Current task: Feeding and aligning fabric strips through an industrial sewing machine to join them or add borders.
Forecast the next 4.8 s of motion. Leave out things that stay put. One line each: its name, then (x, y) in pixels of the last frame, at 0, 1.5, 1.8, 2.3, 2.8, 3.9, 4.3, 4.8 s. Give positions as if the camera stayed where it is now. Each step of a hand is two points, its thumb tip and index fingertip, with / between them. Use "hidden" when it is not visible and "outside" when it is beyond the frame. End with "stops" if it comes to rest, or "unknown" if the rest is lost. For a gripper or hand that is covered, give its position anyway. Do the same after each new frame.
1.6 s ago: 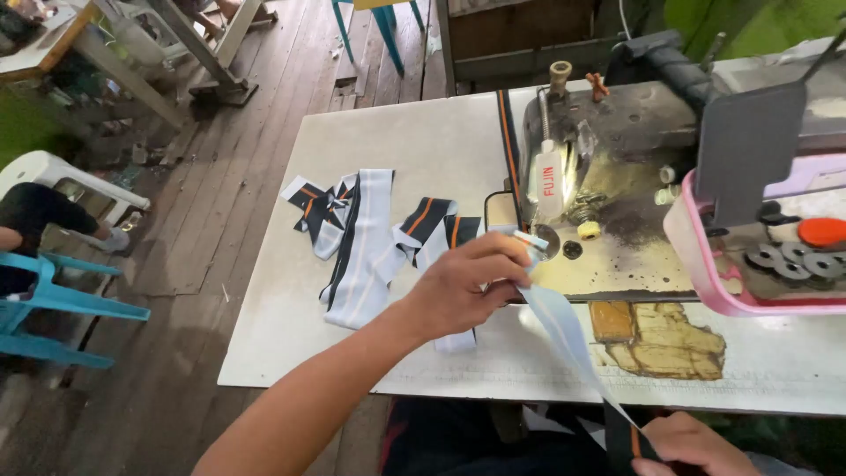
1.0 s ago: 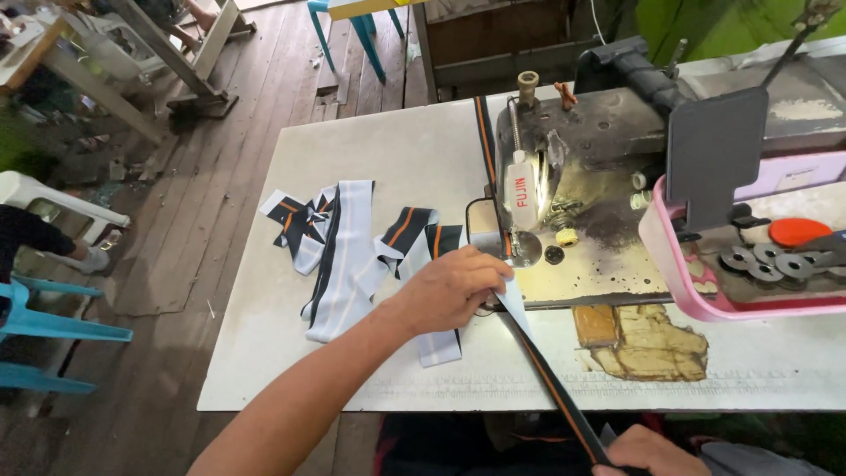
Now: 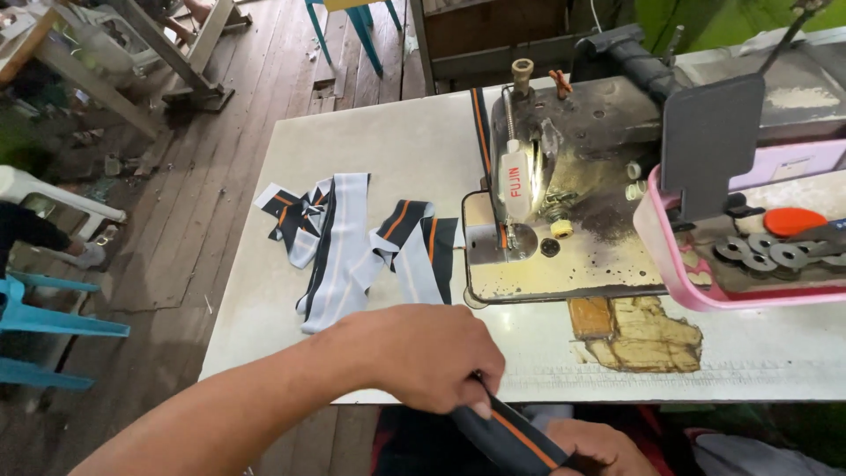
dark fabric strip with orange stripe: (509, 434) (518, 353) (517, 353) (517, 353) (517, 348) (518, 325) stops
left hand: (484, 400)/(479, 400) (487, 283)/(497, 283) (485, 280)/(494, 283) (494, 280)/(483, 279) (496, 281)/(501, 275) (495, 267)/(501, 267) (517, 294)/(514, 277) (517, 291)/(514, 275)
right hand: (545, 465)/(556, 473) (540, 444)/(541, 444) (538, 443)/(542, 441) (534, 438)/(532, 436) (534, 461)/(528, 441) (532, 316)/(518, 286) (535, 312)/(517, 288) (540, 315)/(518, 287)

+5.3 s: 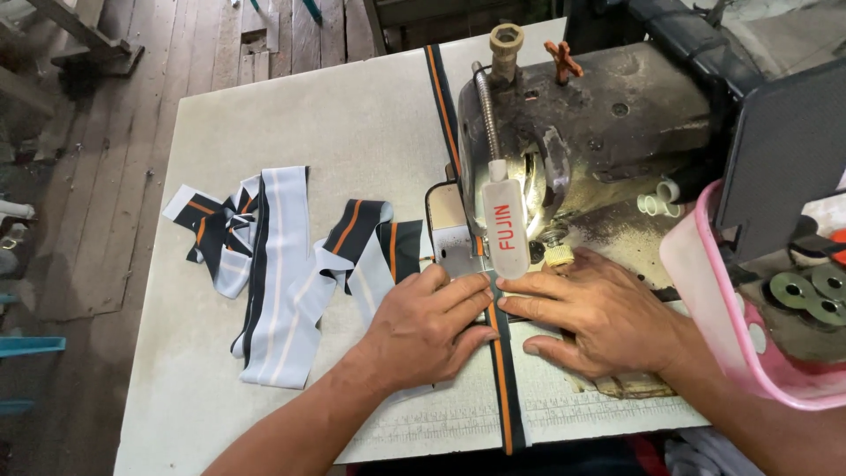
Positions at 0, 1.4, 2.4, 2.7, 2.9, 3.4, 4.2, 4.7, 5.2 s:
left hand: (497, 329)/(494, 294) (469, 301)/(476, 281) (488, 321)/(490, 289) (489, 322)/(489, 291) (491, 323)/(489, 292) (482, 311)/(487, 280) (492, 326)/(489, 283) (492, 319)/(502, 274) (490, 322)/(489, 280)
right hand: (527, 343)/(497, 306) (528, 342)/(499, 306) (530, 337)/(505, 307) (528, 343)/(502, 296) (528, 342)/(502, 296) (529, 344)/(504, 295) (528, 339)/(501, 286) (527, 332)/(505, 286) (524, 335)/(499, 284)

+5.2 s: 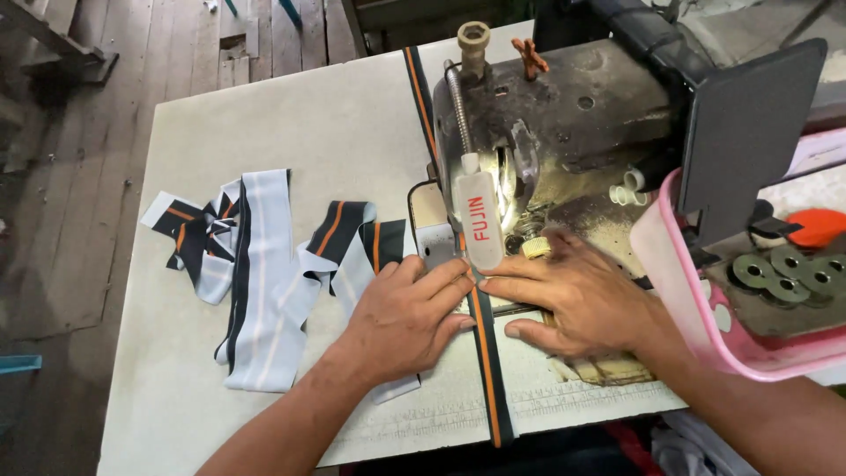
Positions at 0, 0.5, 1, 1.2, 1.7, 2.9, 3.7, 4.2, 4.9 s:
dark fabric strip with orange stripe: (488, 354) (486, 349) (487, 349) (487, 348) (486, 346) (486, 343) (489, 346) (483, 349) (486, 337)
left hand: (474, 318)/(472, 276) (472, 315)/(470, 274) (470, 310)/(470, 271) (469, 310)/(469, 271) (468, 308)/(467, 272) (463, 304)/(467, 263) (464, 299)/(469, 260) (462, 300)/(466, 260) (429, 272)/(437, 249)

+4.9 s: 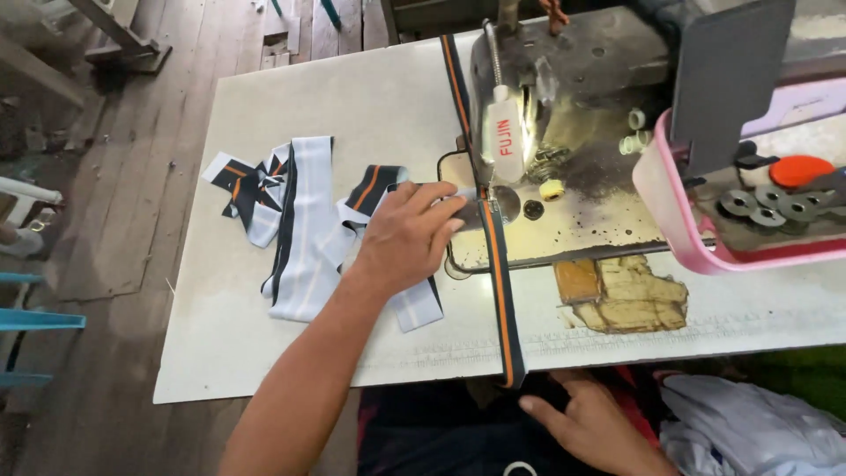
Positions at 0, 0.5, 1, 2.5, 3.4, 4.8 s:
dark fabric strip with orange stripe: (502, 297) (505, 321) (504, 332) (500, 325) (497, 269) (504, 340)
left hand: (456, 220)/(465, 201) (472, 256)/(481, 241) (505, 305)/(500, 267) (503, 303)/(493, 255) (495, 236)/(488, 195) (489, 298)/(492, 263)
right hand: (525, 401)/(523, 371) (515, 432)/(518, 439) (523, 451)/(520, 469) (513, 447)/(511, 438) (498, 349)/(497, 351) outside

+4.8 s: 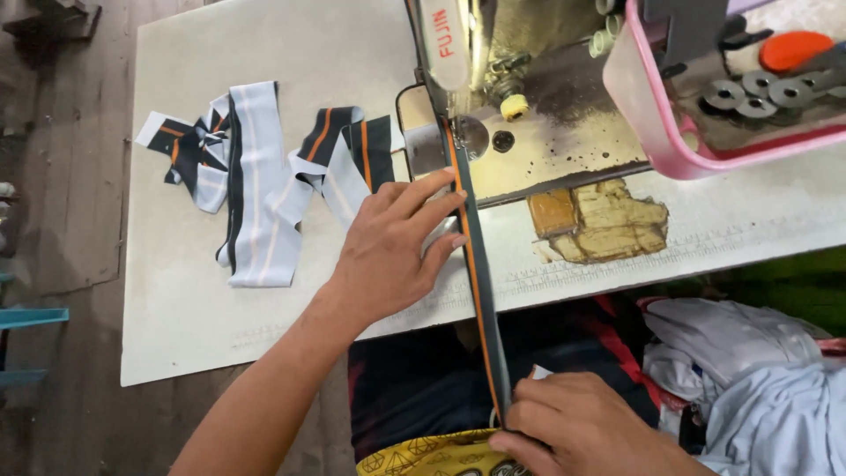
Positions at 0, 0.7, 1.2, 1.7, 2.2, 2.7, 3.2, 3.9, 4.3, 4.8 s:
dark fabric strip with orange stripe: (478, 278) (479, 274) (473, 267) (475, 255) (467, 221) (475, 205) (485, 253) (481, 265) stops
left hand: (459, 236)/(460, 198) (471, 253)/(459, 206) (471, 254)/(457, 205) (470, 248)/(457, 195) (463, 203)/(450, 156) (462, 172)/(449, 130) (455, 223)/(457, 184) (479, 257)/(467, 203) stops
right hand: (489, 438)/(524, 435) (509, 439)/(533, 422) (494, 422)/(510, 408) (536, 391)/(535, 329) (476, 360)/(491, 351) (485, 331)/(505, 324) (513, 396)/(515, 390) (506, 418)/(513, 405) (503, 419)/(511, 409) (502, 422)/(498, 412)

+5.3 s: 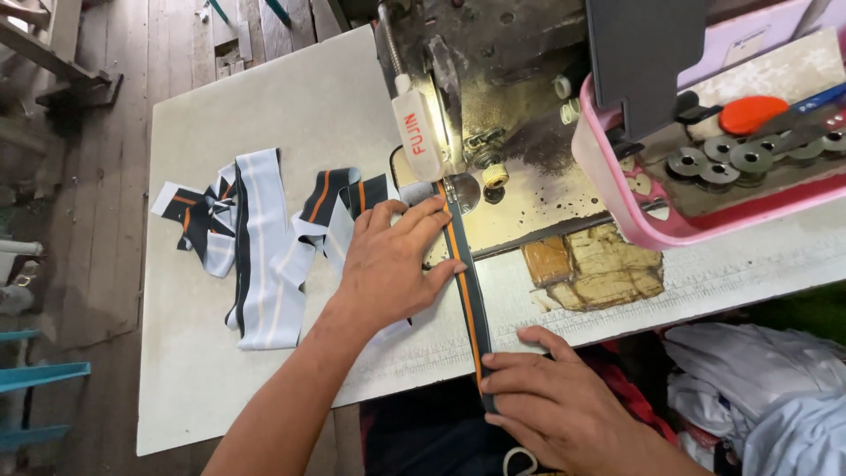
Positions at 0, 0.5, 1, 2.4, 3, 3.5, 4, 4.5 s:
dark fabric strip with orange stripe: (467, 280) (471, 283) (478, 302) (476, 295) (461, 266) (459, 245) (464, 261) (469, 277)
left hand: (464, 267)/(447, 214) (458, 243)/(442, 199) (467, 283)/(453, 238) (475, 311)/(458, 265) (462, 263)/(443, 220) (455, 220)/(438, 184) (441, 253)/(444, 230) (468, 283)/(458, 249)
right hand: (485, 420)/(495, 414) (500, 415)/(511, 410) (519, 449)/(524, 452) (499, 452)/(503, 445) (477, 390)/(482, 385) (477, 343)/(482, 339) (509, 380)/(508, 366) (500, 412)/(496, 405)

